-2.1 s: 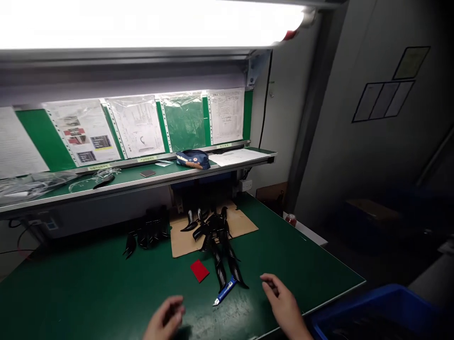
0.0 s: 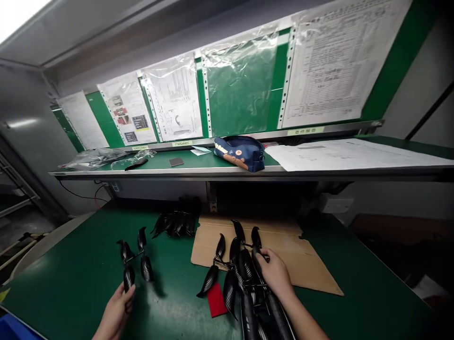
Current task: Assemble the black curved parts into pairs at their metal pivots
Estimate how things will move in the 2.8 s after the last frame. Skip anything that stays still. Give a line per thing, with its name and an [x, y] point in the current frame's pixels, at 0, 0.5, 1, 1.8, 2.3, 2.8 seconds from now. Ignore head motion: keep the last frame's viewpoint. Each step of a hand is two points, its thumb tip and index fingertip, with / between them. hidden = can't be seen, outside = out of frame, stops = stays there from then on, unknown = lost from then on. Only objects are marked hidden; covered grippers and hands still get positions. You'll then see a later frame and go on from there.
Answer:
black four-blade plastic part: [135, 258] hidden hidden [162, 218] [159, 219] [163, 221]

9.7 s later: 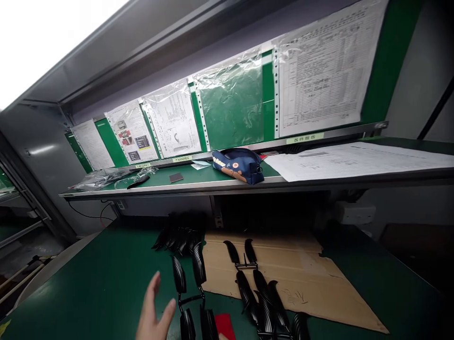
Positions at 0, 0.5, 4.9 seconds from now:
black four-blade plastic part: [163, 288] [155, 269] hidden
left hand: [172, 293]/[163, 276] [157, 277]/[154, 272] unknown

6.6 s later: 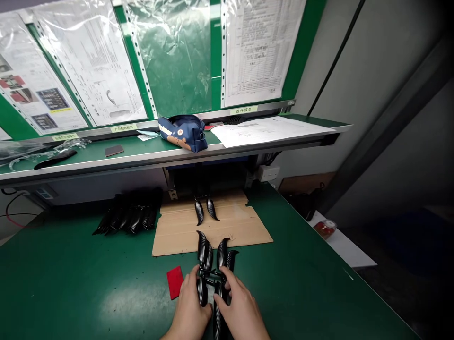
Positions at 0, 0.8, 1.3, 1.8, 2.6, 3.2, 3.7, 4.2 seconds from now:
black four-blade plastic part: [209, 274] [213, 277] [153, 261] [115, 292] [116, 294] [109, 300] [115, 296] [68, 308]
black four-blade plastic part: [222, 281] [215, 278] [155, 262] [117, 294] [120, 295] [110, 301] [117, 296] [74, 304]
black four-blade plastic part: [204, 203] [204, 203] [204, 203] [199, 210] [134, 282] [120, 291] [125, 288] [81, 297]
blue utility knife: hidden hidden hidden hidden hidden hidden outside [222, 290]
left hand: [204, 302]/[199, 267] [197, 303]/[199, 264] [148, 287]/[140, 261] [112, 314]/[98, 300] [110, 300]/[113, 291] [98, 296]/[109, 294] [120, 298]/[110, 289] [73, 304]/[76, 294]
right hand: [220, 292]/[221, 268] [225, 300]/[225, 288] [213, 225]/[217, 215] [206, 226]/[211, 214] [145, 310]/[151, 280] [132, 327]/[133, 296] unknown

